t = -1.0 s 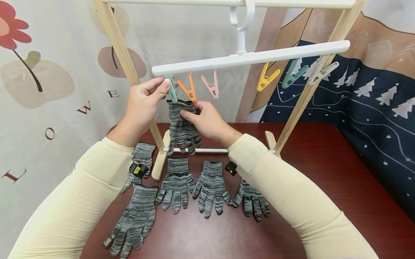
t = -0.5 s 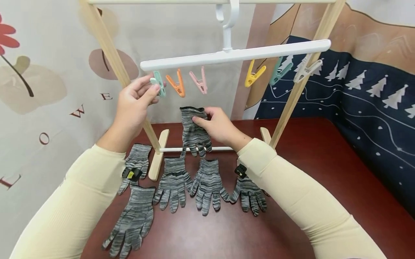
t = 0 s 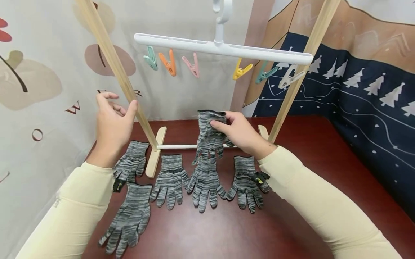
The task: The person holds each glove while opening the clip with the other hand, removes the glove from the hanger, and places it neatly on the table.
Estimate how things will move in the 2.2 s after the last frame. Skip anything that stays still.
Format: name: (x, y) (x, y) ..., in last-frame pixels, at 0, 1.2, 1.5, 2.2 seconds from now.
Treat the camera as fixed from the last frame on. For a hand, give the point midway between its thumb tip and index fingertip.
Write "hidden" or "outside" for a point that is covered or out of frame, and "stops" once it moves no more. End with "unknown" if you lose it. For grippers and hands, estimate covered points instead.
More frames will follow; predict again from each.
gray striped knit glove: (211, 135) (297, 158) (298, 162) (298, 164)
left hand: (121, 97) (140, 124) stops
right hand: (205, 124) (294, 143) (293, 146) (290, 147)

